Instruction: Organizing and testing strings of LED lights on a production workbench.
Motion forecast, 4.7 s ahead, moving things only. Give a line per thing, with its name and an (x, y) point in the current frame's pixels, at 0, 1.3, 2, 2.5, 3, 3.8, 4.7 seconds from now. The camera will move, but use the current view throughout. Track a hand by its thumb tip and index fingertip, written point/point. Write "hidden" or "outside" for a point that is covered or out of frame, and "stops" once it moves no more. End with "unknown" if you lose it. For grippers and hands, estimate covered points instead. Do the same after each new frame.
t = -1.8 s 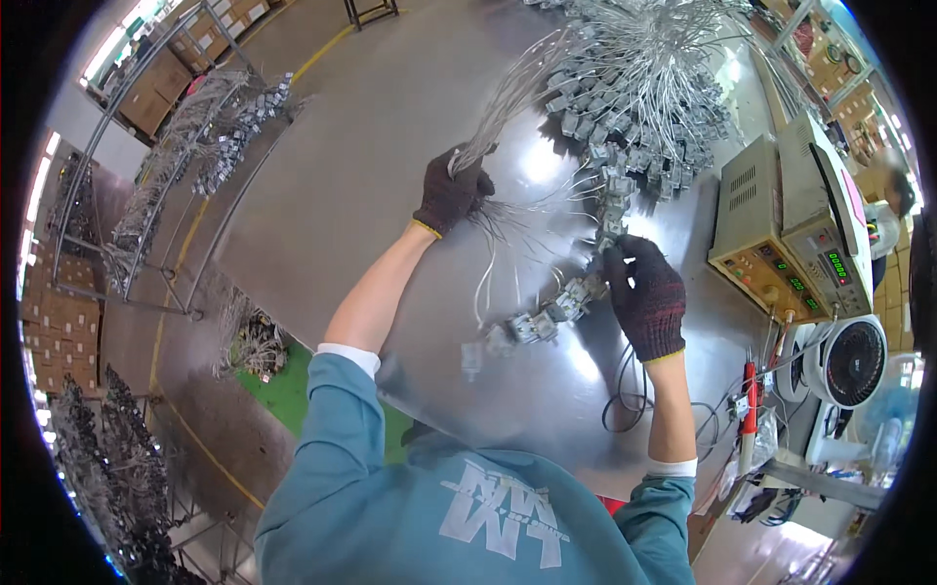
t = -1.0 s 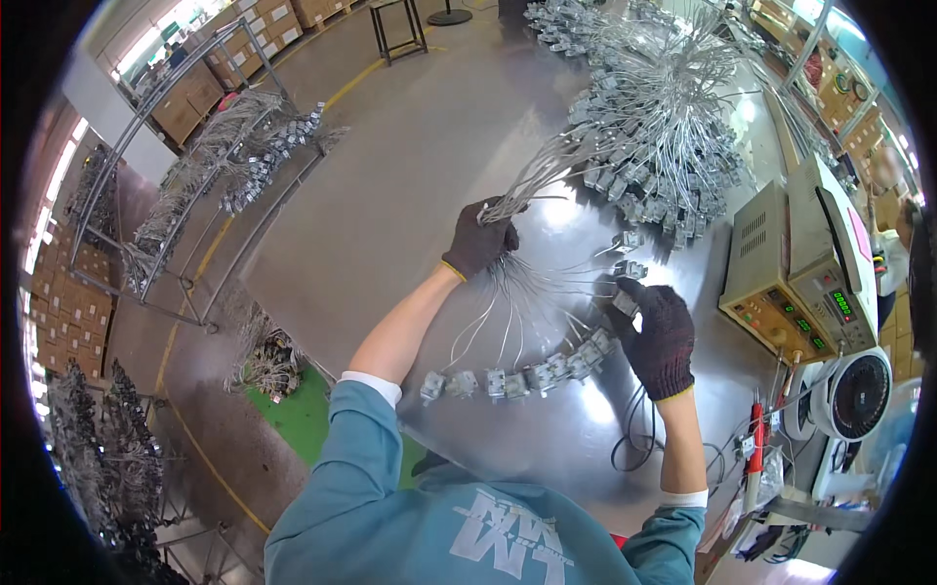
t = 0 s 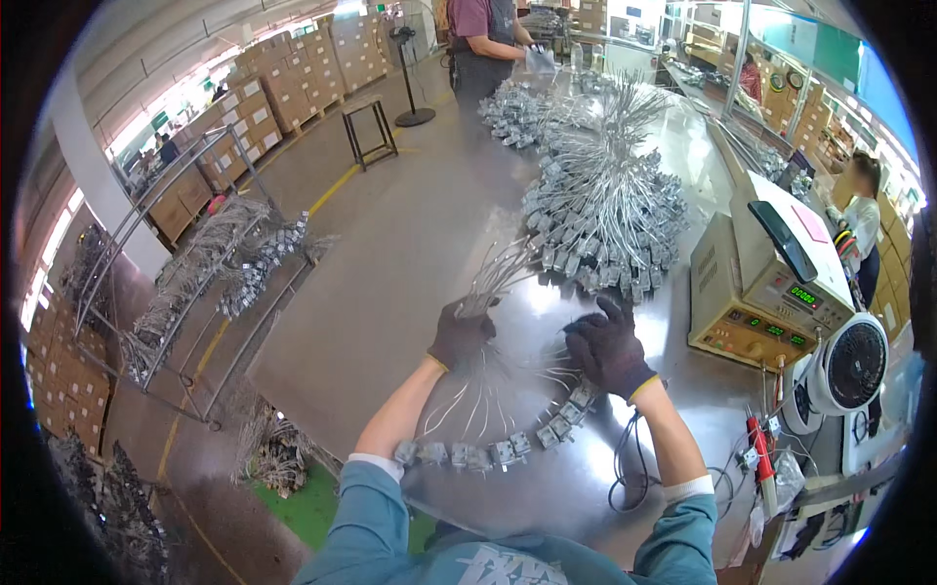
bundle of silver wires with metal modules: (495, 380) (498, 405) (538, 397) (558, 391) (549, 395) (532, 402) (528, 398)
test probe with black cable: hidden (656, 388) hidden hidden (656, 402) (652, 412) (658, 409)
left hand: (489, 308)/(496, 304) (504, 393)/(519, 363) (555, 399)/(581, 356) (557, 398)/(589, 357) (546, 411)/(583, 376) (536, 416)/(576, 380) (530, 417)/(571, 378)
right hand: (571, 340)/(574, 326) (573, 345)/(567, 334) (611, 348)/(607, 340) (617, 348)/(614, 342) (657, 400)/(667, 375) (646, 420)/(654, 407) (659, 413)/(660, 402)

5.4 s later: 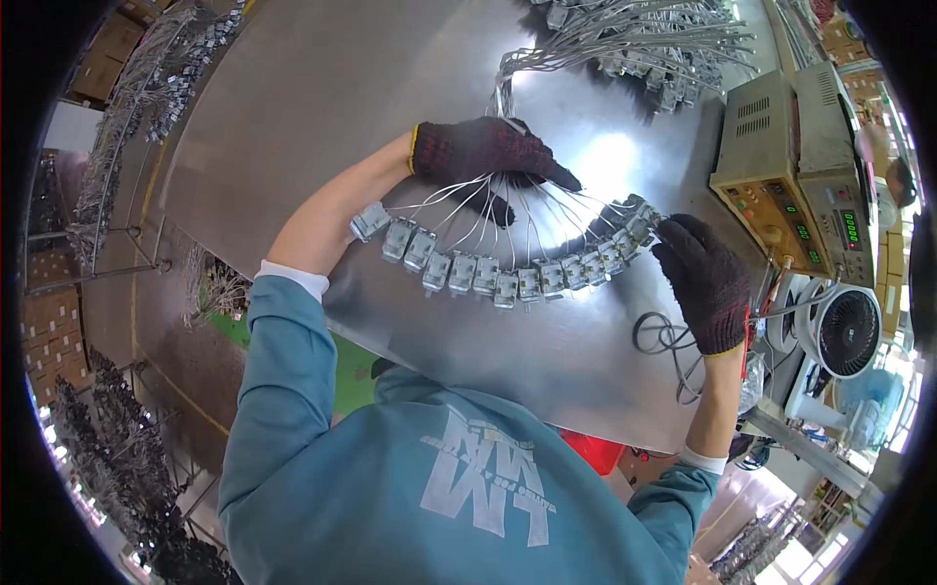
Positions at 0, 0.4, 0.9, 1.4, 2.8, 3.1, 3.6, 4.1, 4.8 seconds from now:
right hand: (665, 254)/(665, 227) (666, 256)/(667, 228) (661, 265)/(656, 236) (664, 259)/(661, 231) (657, 255)/(659, 227) (651, 264)/(650, 235) (655, 272)/(649, 238) (653, 255)/(660, 229) (658, 269)/(648, 239)

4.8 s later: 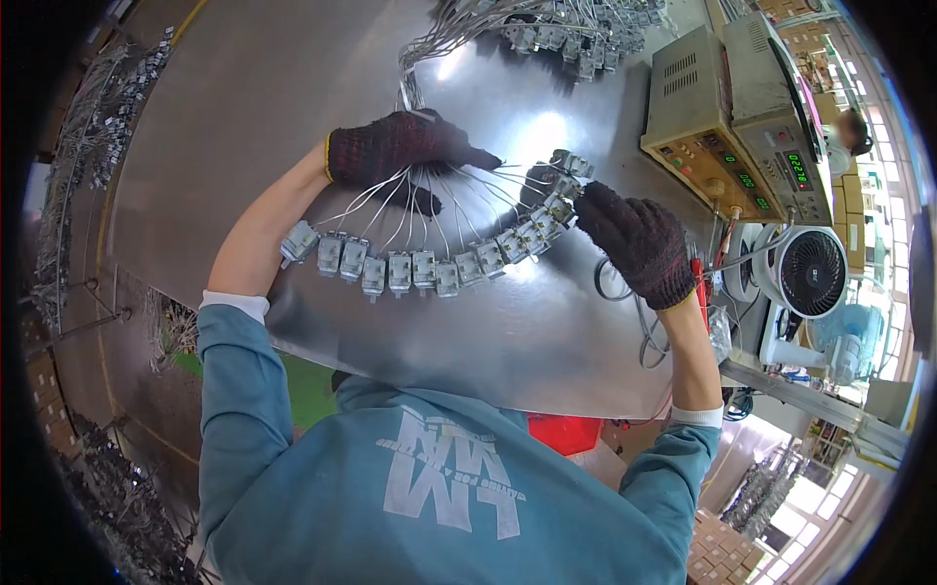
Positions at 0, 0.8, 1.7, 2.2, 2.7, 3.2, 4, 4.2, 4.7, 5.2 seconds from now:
bundle of silver wires with metal modules: (435, 193) (441, 187) (443, 185) (447, 183) (453, 187) (460, 184) (472, 186) (472, 185) (483, 173) (486, 170)
test probe with black cable: (581, 205) (578, 220) (576, 210) (564, 218) (562, 229) (548, 234) (557, 240) (548, 240) (563, 221) (551, 225)
left hand: (435, 215)/(493, 162) (441, 201)/(495, 156) (443, 194)/(495, 156) (449, 194)/(498, 152) (456, 195)/(503, 147) (461, 192)/(506, 145) (476, 180)/(511, 133) (476, 180)/(511, 133) (482, 172)/(506, 124) (484, 166)/(506, 118)
right hand: (596, 232)/(579, 204) (585, 230)/(584, 205) (587, 231)/(576, 205) (575, 234)/(568, 211) (577, 241)/(566, 219) (563, 246)/(556, 224) (562, 255)/(557, 232) (560, 255)/(552, 232) (566, 239)/(561, 219) (567, 239)/(556, 221)

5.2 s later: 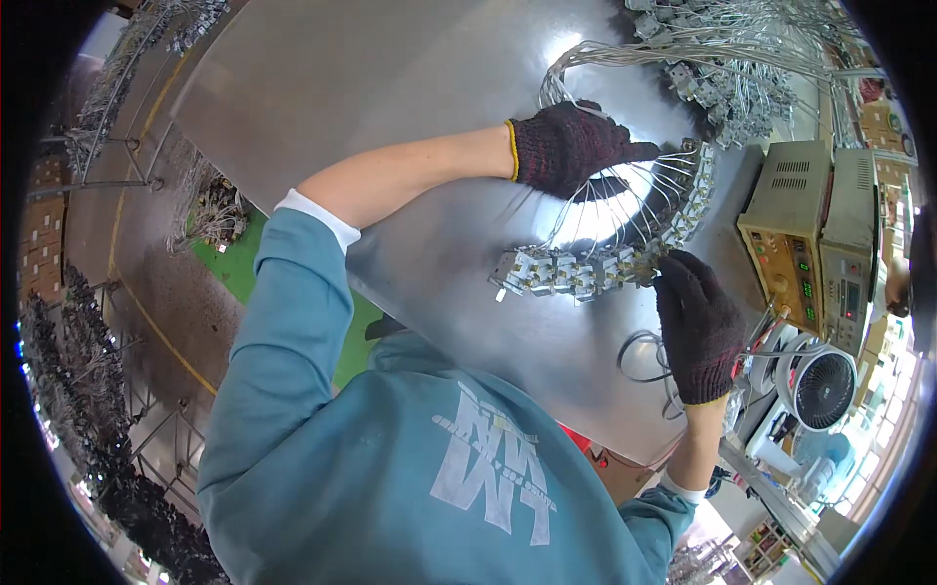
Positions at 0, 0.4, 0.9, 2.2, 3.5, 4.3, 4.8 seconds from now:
bundle of silver wires with metal modules: (615, 192) (620, 192) (622, 191) (644, 179) (648, 160) (638, 168) (634, 163)
test probe with black cable: (662, 269) (658, 282) (650, 276) hidden (664, 302) (638, 300) (625, 311)
left hand: (617, 187)/(651, 153) (621, 184)/(655, 148) (626, 183)/(662, 144) (622, 175)/(653, 131) (579, 306)/(654, 265) (586, 295)/(652, 261) (581, 303)/(653, 262)
right hand: (670, 287)/(668, 268) (663, 296)/(667, 276) (658, 288)/(660, 268) (645, 307)/(643, 285) (662, 319)/(670, 297) (644, 320)/(649, 297) (636, 335)/(640, 313)

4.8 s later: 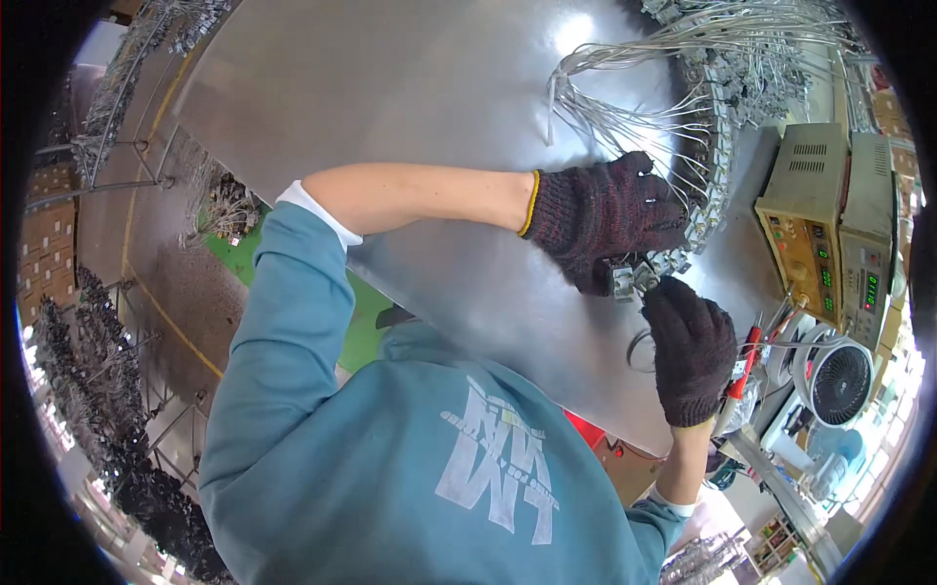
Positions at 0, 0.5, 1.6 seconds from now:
test probe with black cable: (649, 294) (648, 300) (635, 310)
right hand: (660, 320)/(664, 296) (657, 324)/(659, 299) (632, 324)/(642, 300)

